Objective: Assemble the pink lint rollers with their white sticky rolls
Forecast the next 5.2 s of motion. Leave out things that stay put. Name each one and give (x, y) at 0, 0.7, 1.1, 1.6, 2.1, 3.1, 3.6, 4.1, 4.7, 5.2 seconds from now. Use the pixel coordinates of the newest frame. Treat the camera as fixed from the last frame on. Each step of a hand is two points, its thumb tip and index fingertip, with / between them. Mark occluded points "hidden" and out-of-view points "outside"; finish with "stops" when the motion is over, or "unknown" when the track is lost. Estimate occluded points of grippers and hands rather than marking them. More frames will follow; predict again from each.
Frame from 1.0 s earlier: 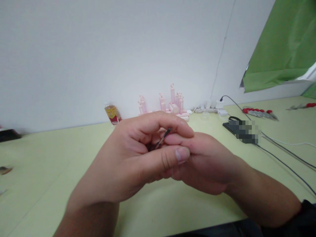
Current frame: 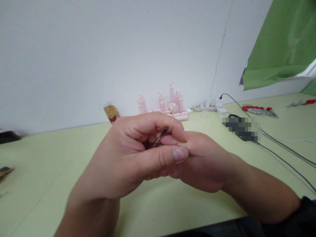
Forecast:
small metal screwdriver: (157, 141) (157, 140) (158, 140) (158, 140) (159, 139) (144, 136) (152, 138) (152, 136) stops
left hand: (184, 159)/(188, 146) (187, 160)/(190, 145) (187, 161)/(191, 146) (195, 152)/(188, 148) (195, 153)/(189, 149) (178, 137)/(180, 125) (179, 142)/(186, 137) (184, 143)/(186, 142) (180, 139)/(185, 139) (175, 138)/(176, 139)
right hand: (145, 142)/(148, 154) (146, 137)/(150, 152) (146, 137)/(150, 154) (149, 132)/(147, 155) (153, 129)/(149, 155) (161, 116)/(144, 121) (158, 141)/(161, 140) (155, 137)/(157, 138) (156, 133)/(144, 125) unknown

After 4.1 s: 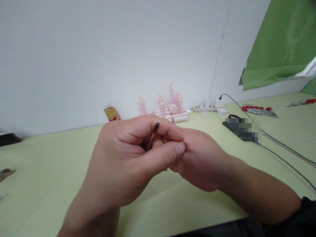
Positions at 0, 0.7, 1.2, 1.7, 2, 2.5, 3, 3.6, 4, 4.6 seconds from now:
small metal screwdriver: (150, 140) (151, 138) (150, 138) (150, 139) hidden hidden hidden hidden (153, 150) (154, 146)
left hand: (183, 145)/(185, 145) (178, 142)/(183, 141) (173, 141)/(175, 142) (173, 137)/(177, 140) (178, 139)/(184, 143) (177, 143)/(183, 151) (172, 142)/(180, 150) (171, 142)/(184, 147) (167, 138)/(178, 130) (169, 131)/(173, 129)
right hand: (154, 140)/(155, 141) (155, 136)/(142, 128) unknown

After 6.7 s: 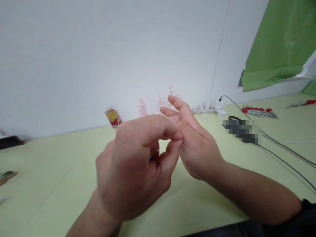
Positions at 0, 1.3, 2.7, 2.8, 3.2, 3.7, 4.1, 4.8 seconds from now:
small metal screwdriver: (153, 154) (145, 157) (144, 156) (143, 153) (145, 155) (147, 156) (141, 139) (140, 138)
left hand: (167, 138)/(178, 138) (181, 145)/(177, 138) (176, 145)/(174, 140) (172, 142)/(171, 140) unknown
right hand: (168, 116)/(167, 98) (201, 109)/(180, 87) (186, 106)/(171, 95) (175, 108)/(163, 104) (161, 119)/(158, 121) (159, 125)/(157, 119) (157, 139)/(154, 134) (155, 144)/(158, 152)

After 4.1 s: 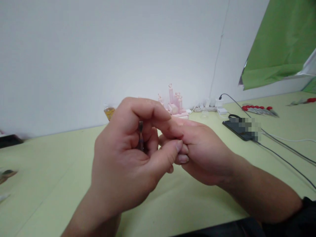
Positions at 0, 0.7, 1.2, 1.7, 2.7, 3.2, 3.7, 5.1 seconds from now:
small metal screwdriver: (141, 138) (140, 137) (140, 137) (141, 136) (141, 142) (141, 144) (141, 150) (151, 154)
left hand: (173, 142)/(168, 125) (183, 148)/(165, 121) (180, 147)/(165, 120) (180, 146)/(166, 118) (171, 144)/(167, 117) (176, 148)/(165, 128) (182, 152)/(173, 123) (172, 146)/(173, 130)
right hand: (157, 138)/(155, 133) (155, 144)/(158, 152) (155, 135)/(156, 153) (155, 138)/(156, 156) (155, 141)/(153, 141) (155, 141)/(155, 139) (158, 132)/(153, 130) unknown

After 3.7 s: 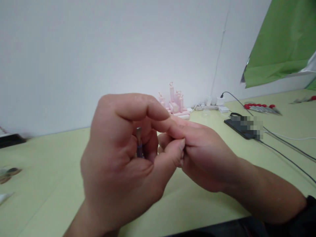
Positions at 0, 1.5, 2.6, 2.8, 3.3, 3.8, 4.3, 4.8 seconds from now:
small metal screwdriver: (139, 145) (150, 151) (163, 138) (169, 139) (182, 142) stops
left hand: (182, 148)/(173, 117) (173, 142)/(173, 126) (172, 143)/(172, 171) (169, 140)/(176, 171) (199, 156)/(190, 174) (194, 156)/(182, 172) (196, 155)/(190, 183) unknown

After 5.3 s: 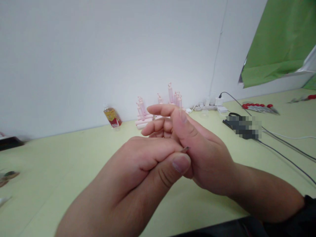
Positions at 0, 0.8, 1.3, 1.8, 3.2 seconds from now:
small metal screwdriver: (184, 151) (184, 151) (184, 152) (174, 136) (196, 142)
left hand: (199, 161)/(190, 186) (202, 165)/(190, 188) (200, 164)/(187, 188) (183, 145)/(174, 173) (190, 157)/(197, 165)
right hand: (170, 108)/(148, 115) (172, 106)/(147, 114) (167, 109)/(146, 115) (196, 93)/(154, 104) (204, 95)/(164, 104)

